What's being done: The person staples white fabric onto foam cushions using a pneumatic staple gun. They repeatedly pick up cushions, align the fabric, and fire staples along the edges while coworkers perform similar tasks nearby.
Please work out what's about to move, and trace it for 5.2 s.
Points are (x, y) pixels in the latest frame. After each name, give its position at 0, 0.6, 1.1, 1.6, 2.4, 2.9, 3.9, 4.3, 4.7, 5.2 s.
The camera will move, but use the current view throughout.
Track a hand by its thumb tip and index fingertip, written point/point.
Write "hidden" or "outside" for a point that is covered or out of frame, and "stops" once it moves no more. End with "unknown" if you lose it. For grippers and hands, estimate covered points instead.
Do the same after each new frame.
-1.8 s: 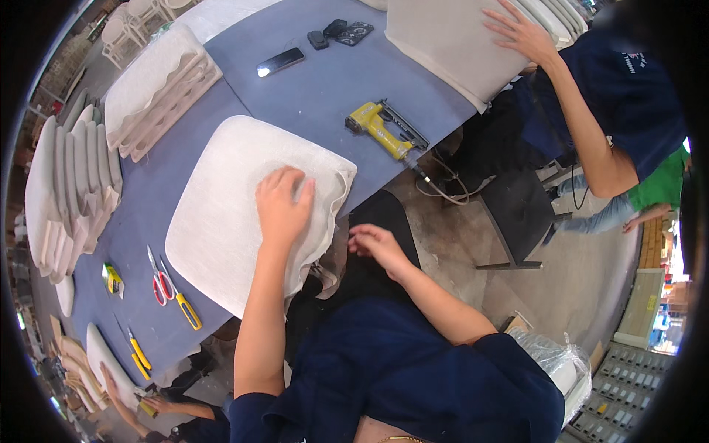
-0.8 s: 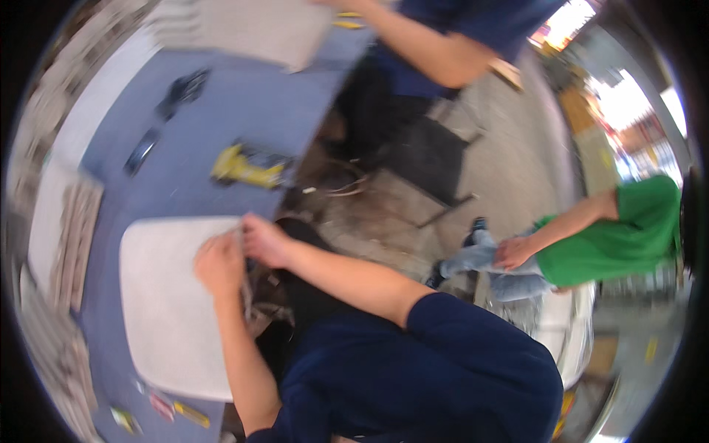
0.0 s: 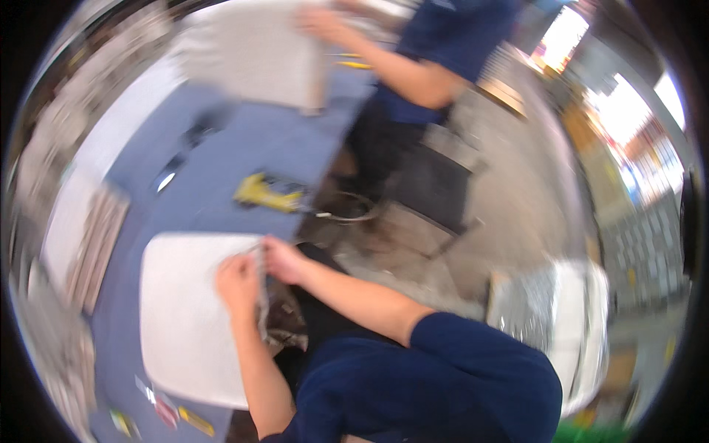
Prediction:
white fabric-covered seat cushion: (199, 316) (203, 324) (185, 328) (185, 331) (186, 337) (186, 337) (180, 337) (182, 337) (176, 326) (144, 320)
left hand: (248, 261)/(246, 266) (207, 385)/(193, 395) (185, 378)/(169, 392) (250, 279)/(234, 274) (200, 346)/(180, 341) (200, 347)/(180, 342) (201, 340)/(183, 339) (249, 274)/(232, 275) (228, 255)/(225, 269) (157, 260)/(158, 287)
right hand: (262, 239)/(249, 248) (253, 211)/(247, 222) (243, 229)/(234, 238) (241, 221)/(230, 233) (231, 202)/(215, 204) (232, 203)/(219, 201) (239, 207)/(228, 204) (253, 220)/(240, 217) (241, 226)/(232, 224) (167, 219)/(146, 225)

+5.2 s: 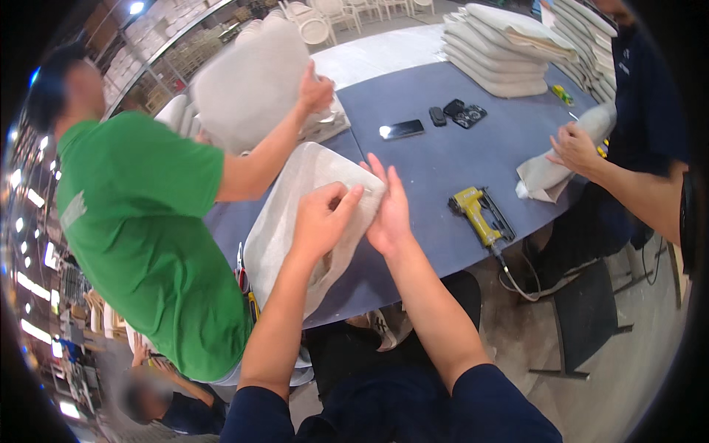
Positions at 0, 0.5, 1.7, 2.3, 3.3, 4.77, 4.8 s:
white fabric-covered seat cushion: (305, 221) (300, 218) (302, 220) (330, 257) (335, 260) (325, 257) (325, 257)
yellow pneumatic staple gun: (480, 215) (480, 215) (480, 215) (474, 211) (428, 291) stops
left hand: (360, 192)/(342, 211) (340, 194)/(322, 208) (341, 232)/(326, 248) (411, 271)/(397, 275) (409, 265)/(399, 271) (400, 272)/(389, 273) (400, 271)/(389, 273)
right hand: (392, 168)/(367, 157) (373, 162)/(345, 151) (380, 198)/(344, 184) (473, 229)/(480, 208) (424, 307)/(426, 298) stops

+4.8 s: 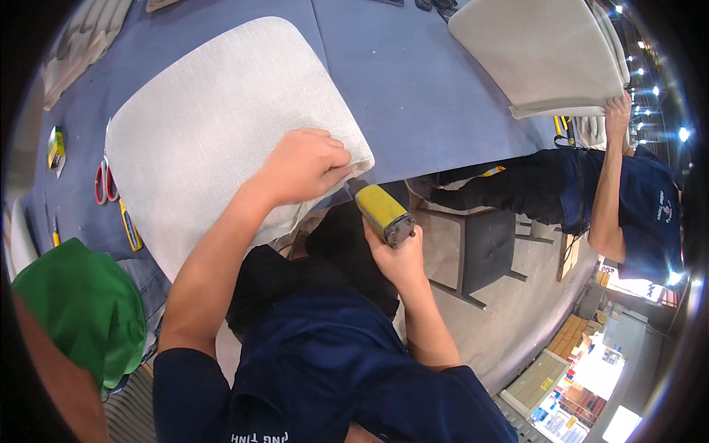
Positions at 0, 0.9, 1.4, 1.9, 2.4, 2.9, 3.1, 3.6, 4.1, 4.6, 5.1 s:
yellow pneumatic staple gun: (382, 213) (377, 214) (372, 209) (373, 219) (367, 220) (363, 223) (361, 223) (378, 222) (364, 214) (359, 213) (356, 215)
left hand: (347, 173)/(330, 172) (341, 174)/(323, 175) (337, 176)/(325, 176) (334, 179)/(319, 179) (329, 181)/(315, 181) (331, 180)/(315, 180) (335, 179)/(320, 181) (325, 179)/(312, 178) (319, 176)/(306, 178) (319, 178)/(308, 178) (314, 178)/(298, 179)
right hand: (366, 225)/(368, 212) (360, 226)/(362, 213) (356, 222)/(357, 212) (355, 228)/(356, 218) (351, 232)/(353, 219) (346, 236)/(348, 226) (343, 235)/(344, 224) (360, 235)/(363, 220) (349, 232)/(353, 215) (345, 231)/(351, 214) (344, 237)/(351, 216)

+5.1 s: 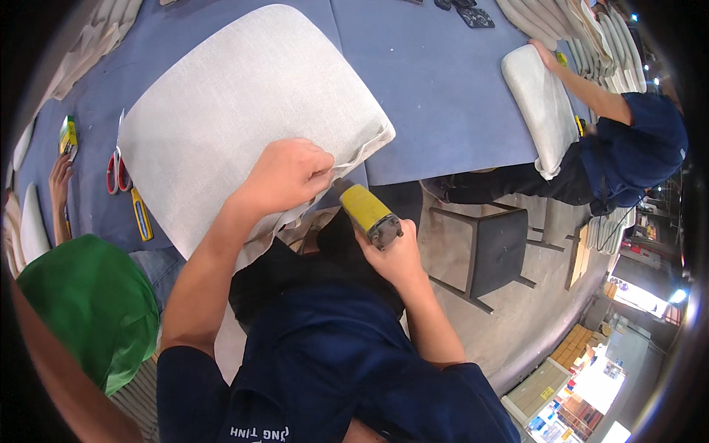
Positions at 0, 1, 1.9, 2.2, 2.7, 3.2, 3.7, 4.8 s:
yellow pneumatic staple gun: (369, 214) (357, 219) (355, 221) (353, 226) (353, 225) (344, 223) (397, 230) (453, 264)
left hand: (328, 174)/(312, 175) (324, 178)/(312, 179) (312, 192)/(302, 192) (311, 190)/(302, 189) (305, 194)/(293, 195) (305, 196)/(295, 194) (301, 194)/(287, 194) (359, 255)/(352, 243)
right hand: (356, 235)/(364, 214) (346, 240)/(352, 222) (341, 238)/(346, 223) (338, 244)/(343, 227) (336, 244)/(341, 227) (330, 242)/(336, 230) (378, 242)/(383, 230) (444, 262)/(435, 262)

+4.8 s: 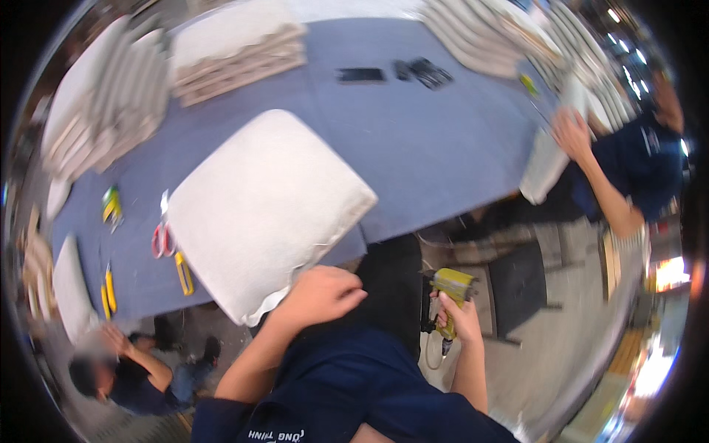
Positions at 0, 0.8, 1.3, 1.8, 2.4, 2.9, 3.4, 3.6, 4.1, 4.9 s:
yellow pneumatic staple gun: (452, 297) (327, 245) (385, 240) (414, 257) (432, 200) (417, 194) (410, 198) (399, 197) (395, 198) (412, 226)
strip of metal staples: hidden hidden hidden hidden hidden hidden hidden hidden (243, 209) (395, 224)
left hand: (360, 294)/(353, 286) (321, 286)/(295, 266) (365, 284)/(343, 263) (398, 298)/(368, 289) (188, 254)/(190, 262) (135, 234)/(123, 230) (119, 223)/(112, 223) (123, 230)/(116, 230) (229, 241)/(211, 220) (374, 242)/(361, 207)
right hand: (442, 296)/(437, 299) (329, 228)/(315, 222) (399, 224)/(382, 216) (459, 235)/(421, 232) (432, 181)/(429, 188) (432, 172)/(418, 184) (434, 171)/(405, 179) (434, 178)/(404, 185) (431, 182)/(400, 188) (450, 210)/(417, 213)

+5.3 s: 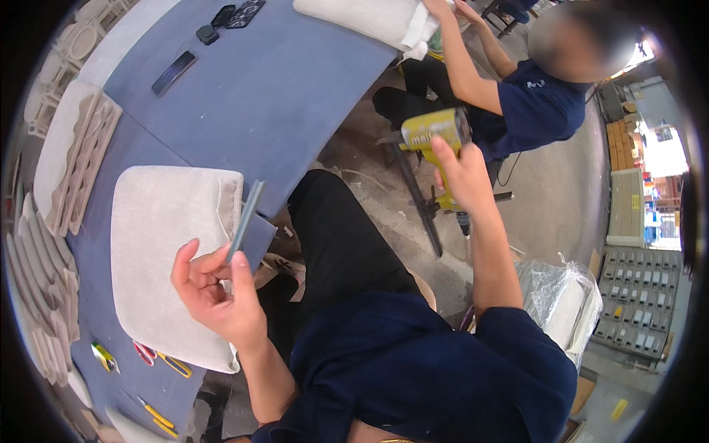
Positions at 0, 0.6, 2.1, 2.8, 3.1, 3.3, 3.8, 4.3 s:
white fabric-covered seat cushion: (175, 260) (175, 260) (182, 258) (188, 262) (189, 264) (185, 260) stops
yellow pneumatic staple gun: (434, 155) (316, 183) (313, 247) (272, 257) (273, 258) (269, 258) (269, 265) (268, 266)
strip of metal staples: (245, 221) (285, 202) hidden hidden hidden hidden hidden hidden
left hand: (236, 255)/(190, 240) (286, 246)/(232, 209) (228, 255)/(218, 262) (224, 252)/(217, 261) (224, 252)/(217, 262) (224, 251)/(218, 259) (222, 258)/(214, 265) (221, 263)/(212, 271)
right hand: (447, 127)/(430, 153) (367, 135)/(302, 172) (303, 267)/(299, 250) (280, 276)/(265, 249) (279, 277)/(266, 251) (280, 277)/(267, 255) (278, 284)/(262, 260) (277, 283)/(265, 261)

